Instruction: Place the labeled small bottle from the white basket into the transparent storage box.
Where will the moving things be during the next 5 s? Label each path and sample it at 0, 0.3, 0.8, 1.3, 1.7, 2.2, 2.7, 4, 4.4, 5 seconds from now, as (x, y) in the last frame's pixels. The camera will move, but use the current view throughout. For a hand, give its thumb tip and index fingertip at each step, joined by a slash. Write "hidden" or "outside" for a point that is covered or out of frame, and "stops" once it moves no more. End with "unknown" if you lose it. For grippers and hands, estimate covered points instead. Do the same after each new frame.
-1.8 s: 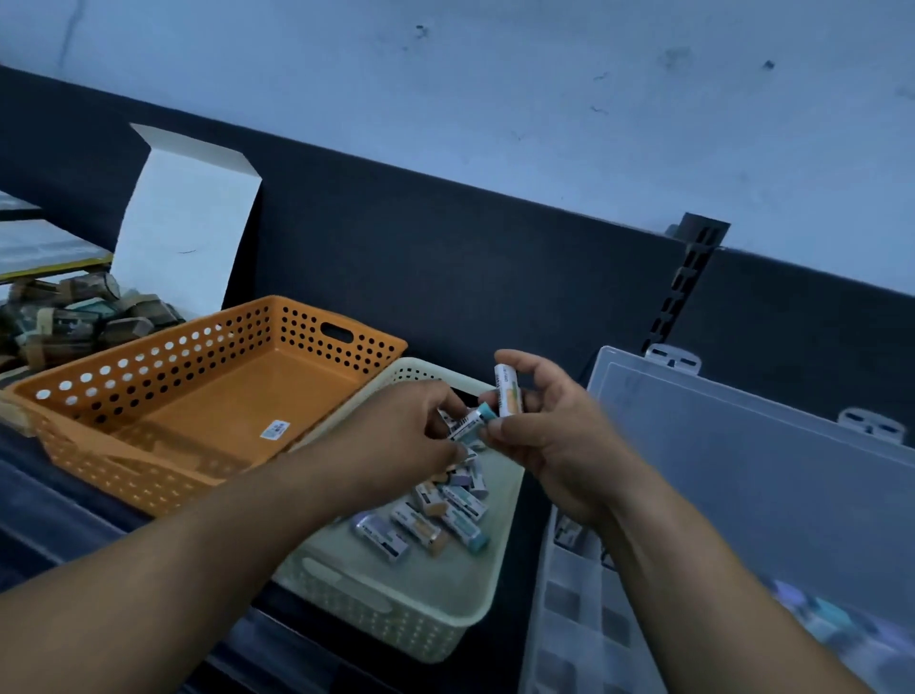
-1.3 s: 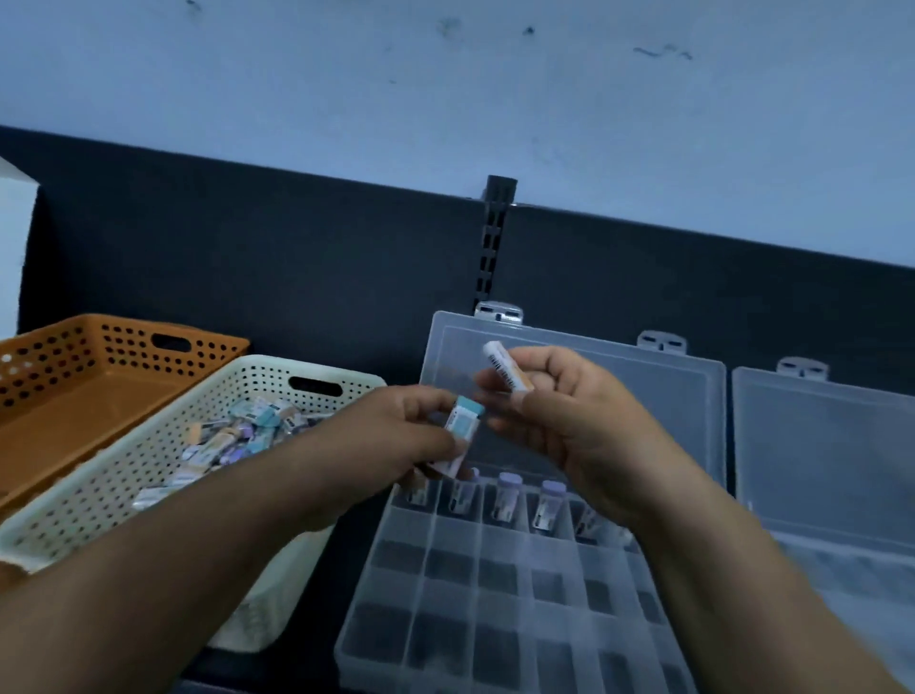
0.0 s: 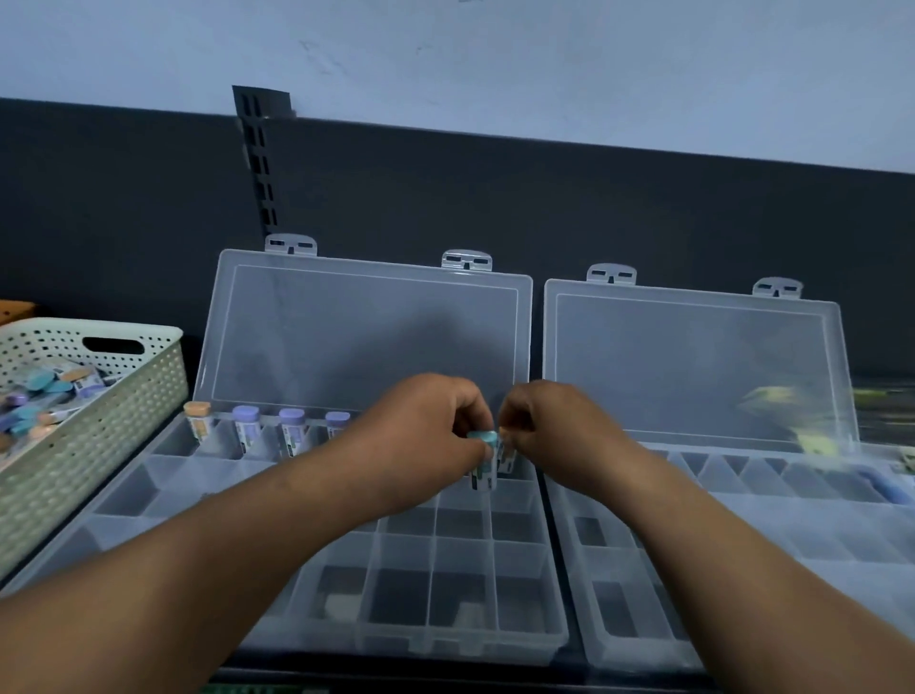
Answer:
teal-capped labeled small bottle: (483, 458) (503, 466) (509, 493) stops
purple-capped labeled small bottle: hidden hidden hidden hidden hidden hidden hidden outside (57, 371) (276, 390)
orange-capped labeled small bottle: hidden hidden hidden hidden hidden hidden hidden outside (69, 344) (368, 397)
left hand: (498, 443)/(500, 440) (518, 451)/(525, 447) (527, 485)/(527, 471) (473, 455)/(473, 403) (219, 378)/(203, 275) outside outside outside (60, 352)/(58, 328) (283, 366)/(286, 363)
right hand: (505, 425)/(501, 432) (501, 436)/(498, 429) (532, 430)/(534, 403) (504, 416)/(504, 371) (286, 372)/(298, 279) outside (3, 388)/(24, 353) outside (45, 341)/(67, 338) (385, 377)/(354, 377)

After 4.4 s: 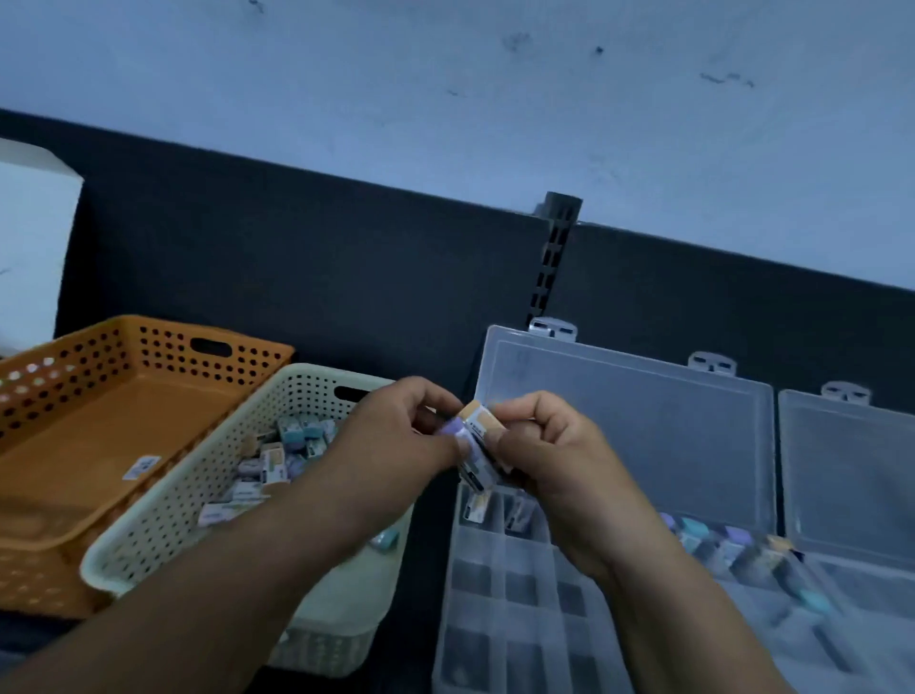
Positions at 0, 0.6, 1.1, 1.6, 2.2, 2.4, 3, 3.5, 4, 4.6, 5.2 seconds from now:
purple-capped labeled small bottle: (469, 455) (695, 507) (774, 584) (740, 602) hidden hidden hidden hidden hidden (722, 596) (722, 596)
orange-capped labeled small bottle: (488, 434) (769, 524) (812, 601) (786, 613) hidden hidden hidden hidden hidden (776, 605) (776, 605)
orange-capped labeled small bottle: hidden hidden hidden hidden hidden hidden hidden hidden hidden (399, 474) (639, 524)
orange-capped labeled small bottle: hidden hidden hidden hidden hidden hidden hidden hidden (324, 486) (419, 457) (708, 510)
left hand: (469, 437)/(470, 414) (679, 480)/(692, 480) (765, 552)/(772, 553) (733, 573)/(736, 578) (714, 523)/(695, 441) (594, 500)/(574, 396) (276, 488)/(264, 383) (273, 500)/(265, 397) (288, 487)/(280, 394) (402, 438)/(403, 434) (647, 498)/(649, 496)
right hand: (470, 428)/(479, 426) (767, 502)/(757, 503) (800, 578)/(814, 592) (762, 595)/(788, 607) (718, 538)/(704, 461) (607, 511)/(605, 415) (319, 495)/(319, 403) (325, 510)/(318, 457) (331, 485)/(331, 480) (402, 441)/(400, 462) (703, 491)/(705, 489)

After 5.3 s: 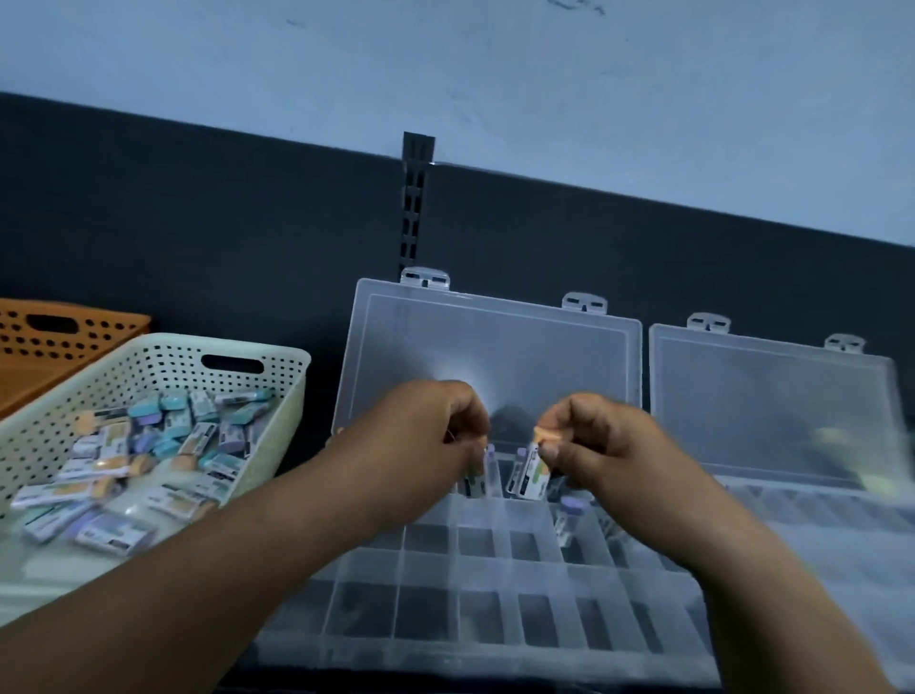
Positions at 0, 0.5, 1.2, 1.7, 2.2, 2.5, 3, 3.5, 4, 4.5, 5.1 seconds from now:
orange-capped labeled small bottle: (479, 465) (480, 508) (477, 513) (480, 511) hidden hidden hidden hidden hidden (475, 512) (475, 512)
orange-capped labeled small bottle: (538, 464) (532, 511) (526, 517) (525, 520) hidden hidden hidden hidden hidden (514, 520) (514, 520)
teal-capped labeled small bottle: hidden hidden hidden hidden hidden hidden hidden hidden (130, 376) (328, 414) (387, 463)
orange-capped labeled small bottle: hidden hidden hidden hidden hidden hidden hidden (161, 403) (176, 396) (430, 421) (456, 467)
left hand: (491, 440)/(492, 438) (492, 479)/(497, 482) (484, 488)/(502, 487) (502, 490)/(506, 464) (309, 420)/(291, 318) (113, 426)/(96, 323) (72, 449)/(58, 346) (69, 449)/(50, 347) (112, 370)/(135, 339) (314, 392)/(334, 381) (401, 440)/(408, 439)
right hand: (536, 444)/(537, 447) (524, 503)/(535, 510) (523, 507)/(523, 505) (510, 495)/(510, 466) (327, 453)/(336, 347) (174, 451)/(188, 350) (69, 452)/(100, 389) (165, 417)/(127, 409) (160, 412)/(127, 380) (412, 401)/(383, 392) (445, 456)/(447, 448)

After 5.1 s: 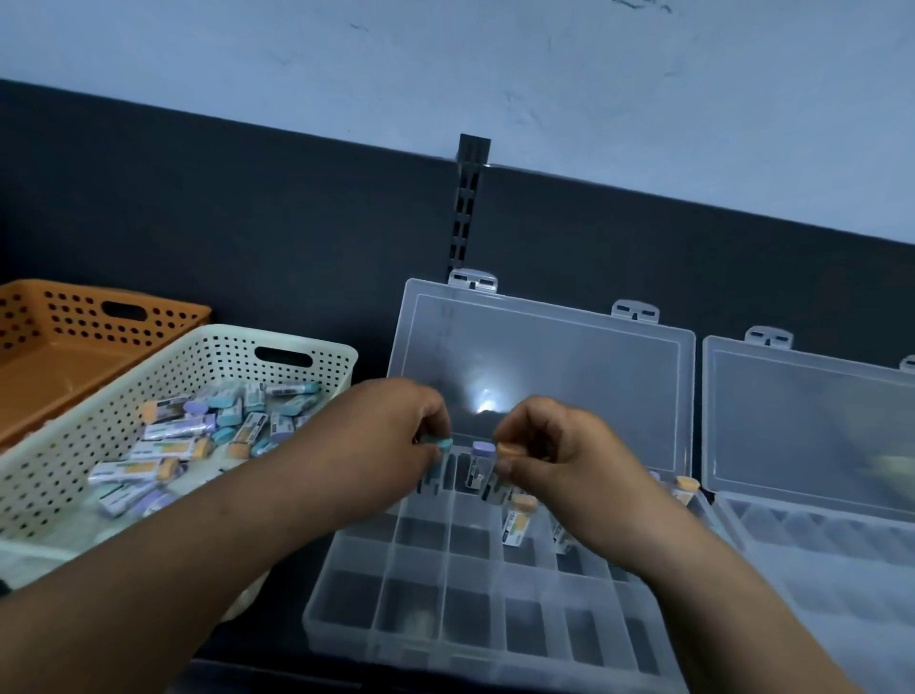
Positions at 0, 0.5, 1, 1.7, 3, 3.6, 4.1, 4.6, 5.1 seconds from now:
teal-capped labeled small bottle: (435, 464) (430, 500) (425, 506) hidden hidden hidden (420, 509) stops
orange-capped labeled small bottle: (503, 472) (476, 515) (472, 514) hidden hidden hidden hidden (472, 520) (472, 520)
purple-capped labeled small bottle: hidden hidden hidden hidden hidden (186, 364) (259, 386) (344, 359) (383, 466)
purple-capped labeled small bottle: hidden hidden hidden hidden hidden hidden hidden (399, 385) (490, 401)
teal-capped labeled small bottle: hidden hidden hidden hidden hidden hidden hidden (384, 403) (474, 425)
left hand: (449, 441)/(457, 442) (444, 468)/(458, 459) (439, 486)/(452, 450) (201, 419)/(192, 316) (136, 442)/(146, 364) (165, 359)/(182, 323) (249, 355)/(256, 357) (324, 340)/(324, 340) (386, 445)/(404, 437)
right hand: (492, 460)/(495, 453) (476, 497)/(467, 496) (464, 503)/(459, 481) (242, 446)/(252, 347) (186, 433)/(166, 415) (188, 397)/(185, 385) (249, 407)/(248, 373) (385, 414)/(392, 375) (479, 429)/(491, 398)

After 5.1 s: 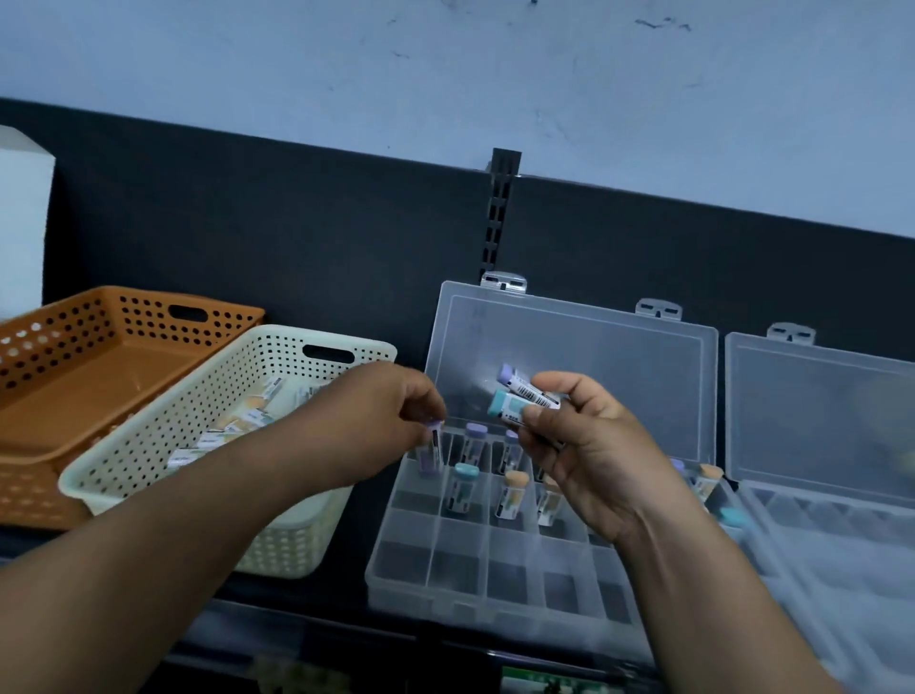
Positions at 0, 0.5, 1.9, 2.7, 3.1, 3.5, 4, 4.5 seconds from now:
purple-capped labeled small bottle: (430, 446) (439, 442) (427, 476) (430, 464) (430, 464) (430, 464) (430, 464) hidden
purple-capped labeled small bottle: (528, 388) (541, 405) (512, 416) (445, 382) (420, 480) (408, 527) (417, 532) (417, 532)
teal-capped labeled small bottle: (513, 409) (528, 427) (501, 440) (479, 445) (476, 446) (475, 458) (484, 462) (514, 465)
teal-capped labeled small bottle: hidden hidden hidden (492, 427) (491, 430) (489, 440) (498, 443) (522, 444)
left hand: (433, 428)/(450, 421) (433, 427)/(454, 421) (434, 456)/(444, 450) (436, 382)/(439, 359) (423, 465)/(444, 455) (415, 504)/(426, 505) (471, 486)/(458, 428) (502, 456)/(511, 450)
right hand: (518, 413)/(529, 384) (530, 435)/(539, 401) (502, 447)/(509, 412) (476, 449)/(479, 392) (469, 459)/(470, 420) (468, 471)/(469, 436) (476, 476)/(477, 437) (519, 442)/(498, 427)

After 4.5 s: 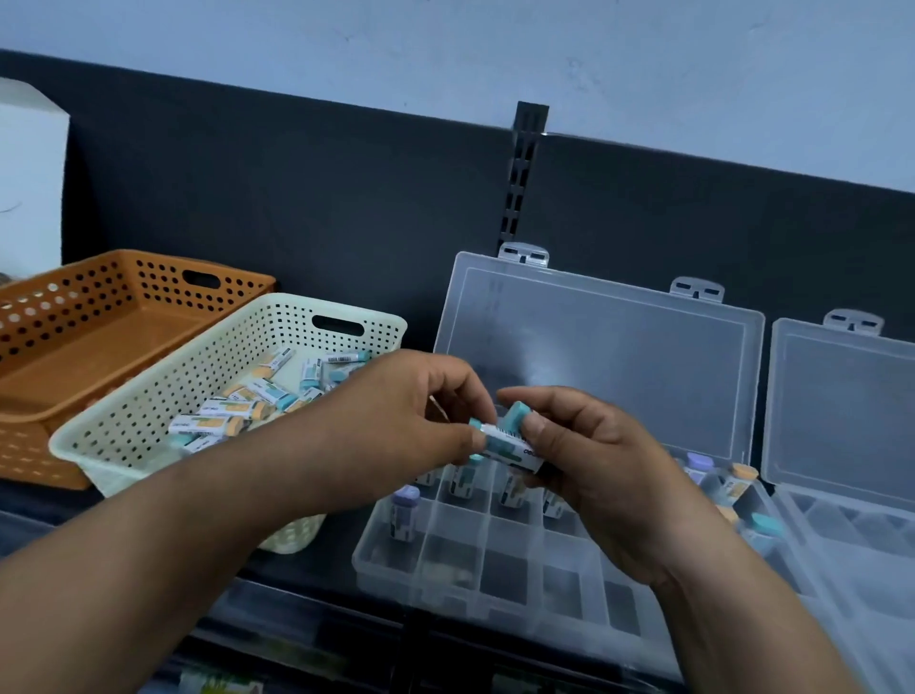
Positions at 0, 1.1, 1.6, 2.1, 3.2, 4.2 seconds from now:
teal-capped labeled small bottle: (503, 445) (445, 514) (442, 516) (442, 517) hidden hidden
teal-capped labeled small bottle: (515, 422) (506, 517) (498, 530) (497, 531) hidden hidden
left hand: (490, 434)/(498, 429) (457, 503)/(475, 493) (457, 503)/(468, 488) (452, 511)/(468, 492) (222, 391)/(239, 318) (211, 349)/(218, 323)
right hand: (513, 420)/(489, 403) (507, 516)/(502, 505) (498, 529)/(494, 513) (489, 526)/(485, 501) (265, 428)/(301, 394) (218, 380)/(232, 384)

